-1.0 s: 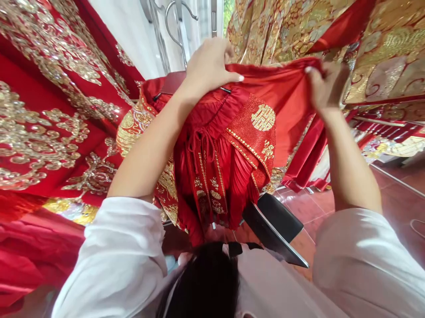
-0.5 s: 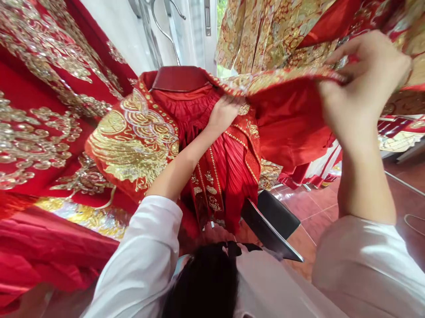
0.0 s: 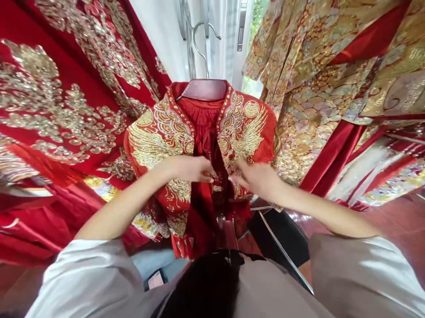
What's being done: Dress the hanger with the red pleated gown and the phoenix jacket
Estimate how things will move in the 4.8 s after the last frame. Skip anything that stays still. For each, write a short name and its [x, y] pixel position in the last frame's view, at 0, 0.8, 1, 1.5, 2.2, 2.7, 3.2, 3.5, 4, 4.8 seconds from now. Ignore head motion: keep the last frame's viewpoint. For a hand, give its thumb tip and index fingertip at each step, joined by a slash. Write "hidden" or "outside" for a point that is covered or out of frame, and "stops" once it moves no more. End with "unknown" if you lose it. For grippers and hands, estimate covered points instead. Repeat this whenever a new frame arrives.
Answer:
red jacket with gold phoenix embroidery: [203, 146] [208, 144] [207, 146] [207, 149] [210, 146] [214, 141] [212, 141] [212, 137] [212, 139] [211, 142]
left hand: [215, 179]/[216, 180] [180, 55]/[169, 82] [177, 93]/[175, 104] [182, 110]/[168, 119] [195, 181]/[183, 171] [219, 199]/[219, 199] [208, 207]/[207, 204] [191, 217]/[191, 221] [205, 217]/[201, 217] [217, 210]/[212, 206]
right hand: [232, 174]/[236, 165] [243, 70]/[257, 86] [245, 97]/[250, 106] [252, 112]/[264, 122] [232, 178]/[233, 167] [223, 192]/[218, 184] [216, 203]/[216, 192] [234, 214]/[236, 210] [223, 213]/[223, 211] [222, 213]/[225, 207]

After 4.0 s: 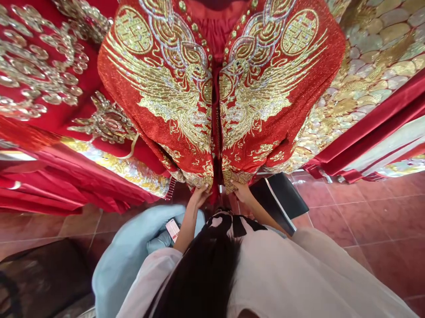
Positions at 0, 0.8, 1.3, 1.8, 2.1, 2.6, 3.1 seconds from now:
left hand: [210, 183]/[207, 183] [223, 178]/[218, 172] [226, 181]/[221, 176] [223, 178]/[222, 176] [225, 179]/[221, 180] [222, 180]/[220, 182] [223, 181]/[220, 184]
right hand: [229, 180]/[229, 177] [229, 181]/[231, 174] [229, 177]/[233, 173] [225, 186]/[228, 194] [225, 178]/[226, 185] [224, 179]/[225, 184] [222, 178]/[223, 181]

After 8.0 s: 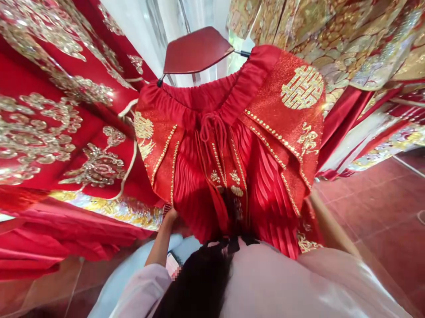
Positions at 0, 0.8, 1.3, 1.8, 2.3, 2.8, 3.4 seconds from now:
red pleated gown: hidden [216, 144] [213, 143] [208, 145] [209, 157] [208, 149] [208, 150]

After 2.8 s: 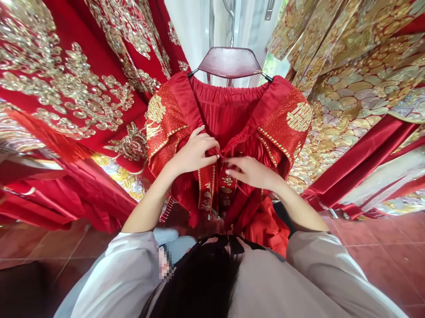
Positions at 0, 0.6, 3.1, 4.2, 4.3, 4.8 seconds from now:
red pleated gown: [226, 148] [225, 149] [213, 171] [210, 189] [210, 190] [205, 171]
left hand: [217, 157]/[218, 156] [218, 155]/[217, 156] [147, 137]/[147, 134] [162, 148]/[161, 155] [162, 143]/[160, 150] [134, 97]/[131, 102]
right hand: [227, 175]/[223, 171] [223, 161]/[220, 166] [298, 104]/[303, 100] [311, 104]/[284, 125] [307, 105]/[279, 125] [304, 101]/[286, 117]

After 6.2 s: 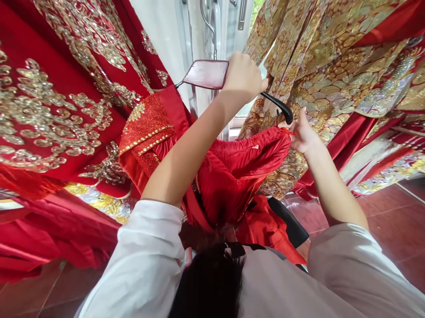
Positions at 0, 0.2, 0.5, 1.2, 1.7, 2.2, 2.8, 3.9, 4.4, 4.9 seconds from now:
red pleated gown: [212, 172] [213, 169] [221, 161] [200, 167] [202, 165] [208, 163] [212, 166] [210, 160] [205, 161] [206, 164]
left hand: [266, 81]/[253, 88] [266, 83]/[253, 88] [261, 80]/[256, 85] [249, 84]/[247, 88] [256, 82]/[250, 89] [246, 70]/[232, 92] [248, 62]/[235, 83] [117, 36]/[137, 65] [160, 114]/[141, 79] [112, 121]/[126, 113]
right hand: [294, 109]/[274, 130] [284, 119]/[277, 121] [314, 64]/[327, 45] [240, 146]/[234, 144] [262, 111]/[262, 99] [259, 102]/[259, 115] [244, 80]/[246, 87] [213, 75]/[225, 85] [214, 77]/[227, 88] [208, 87]/[223, 89]

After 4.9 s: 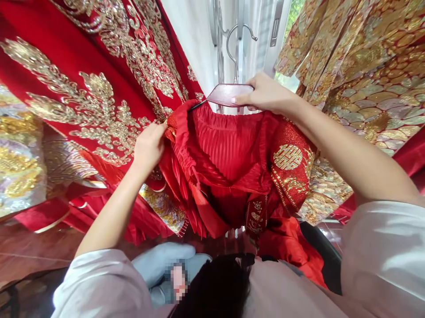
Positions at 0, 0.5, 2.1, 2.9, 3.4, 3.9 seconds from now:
red pleated gown: [226, 172] [237, 173] [232, 173] stops
left hand: [159, 135]/[168, 128] [191, 148]/[198, 144] [195, 97]/[182, 114] [197, 107]/[189, 121] [184, 109]/[189, 124] unknown
right hand: [230, 106]/[243, 106] [234, 105]/[250, 101] [272, 101]/[272, 112] [276, 100]/[281, 116] [294, 101]/[295, 118] [305, 106]/[303, 121]

